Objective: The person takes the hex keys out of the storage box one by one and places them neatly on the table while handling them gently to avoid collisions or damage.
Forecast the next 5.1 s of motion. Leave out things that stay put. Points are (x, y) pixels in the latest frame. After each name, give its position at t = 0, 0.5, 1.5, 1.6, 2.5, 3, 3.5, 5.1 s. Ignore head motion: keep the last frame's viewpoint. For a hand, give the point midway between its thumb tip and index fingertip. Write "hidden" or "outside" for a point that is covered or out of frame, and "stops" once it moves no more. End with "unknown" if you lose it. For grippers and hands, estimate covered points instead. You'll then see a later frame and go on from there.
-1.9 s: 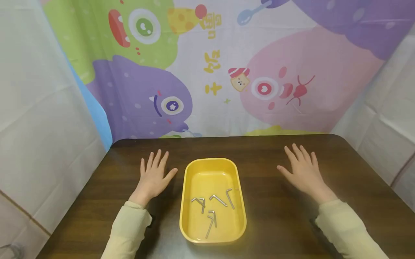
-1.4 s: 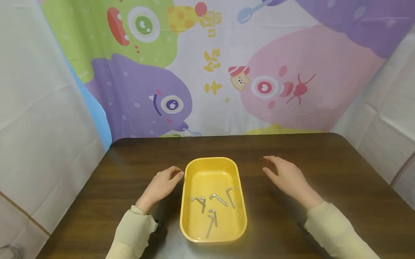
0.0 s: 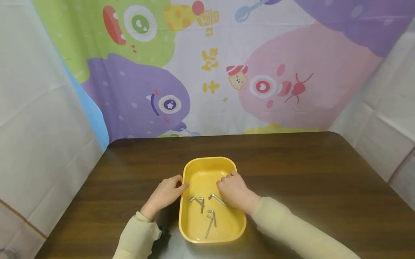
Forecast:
thin silver hex key: hidden hidden hidden hidden hidden (219, 189) (219, 188) (239, 183)
right hand: (222, 185) (222, 186) (220, 185) (220, 185) (218, 184) (218, 184) (218, 184) (231, 171)

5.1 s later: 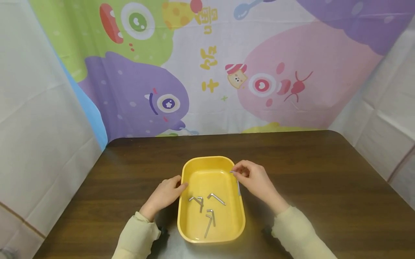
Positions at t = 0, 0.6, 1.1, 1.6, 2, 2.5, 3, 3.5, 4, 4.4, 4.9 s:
thin silver hex key: (238, 183) (248, 179) (251, 182) (252, 187) stops
right hand: (230, 170) (240, 167) (243, 172) (244, 176) (244, 179) (245, 180) (245, 181) (245, 180) (245, 180) (245, 178) (244, 174)

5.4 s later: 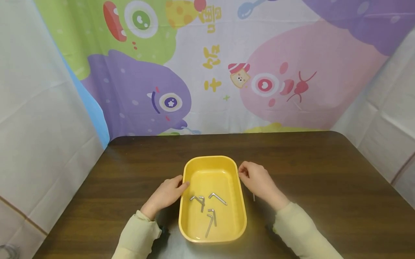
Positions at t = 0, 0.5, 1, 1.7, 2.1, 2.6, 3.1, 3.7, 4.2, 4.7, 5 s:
right hand: (236, 171) (223, 176) (215, 183) (210, 190) stops

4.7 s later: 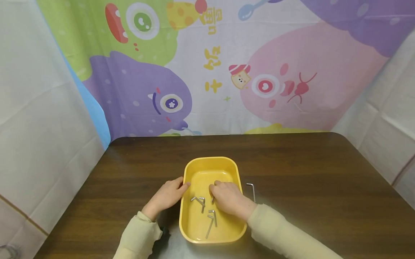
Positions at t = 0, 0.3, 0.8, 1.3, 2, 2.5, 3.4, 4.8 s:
thick silver hex key: (214, 200) (214, 199) (215, 197) (216, 197) (216, 196) (217, 192) (224, 185) (247, 174)
right hand: (212, 193) (212, 193) (214, 191) (216, 192) (217, 192) (216, 189) (220, 178) (241, 165)

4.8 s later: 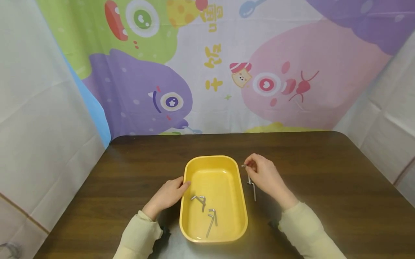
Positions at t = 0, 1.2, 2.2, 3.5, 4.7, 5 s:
thick silver hex key: (248, 173) (260, 181) (263, 189) (264, 191) stops
right hand: (242, 164) (254, 171) (258, 179) (259, 182) (259, 181) (258, 177)

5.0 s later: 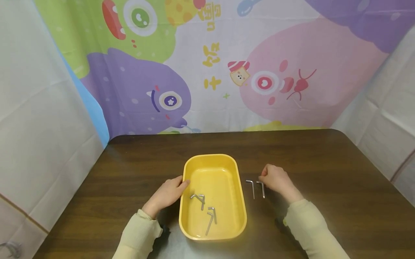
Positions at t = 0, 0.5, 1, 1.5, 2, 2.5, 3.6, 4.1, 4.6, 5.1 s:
right hand: (257, 175) (252, 172) (244, 172) (233, 173) (220, 184) (210, 200) (209, 215) (210, 213) (214, 210) (215, 209)

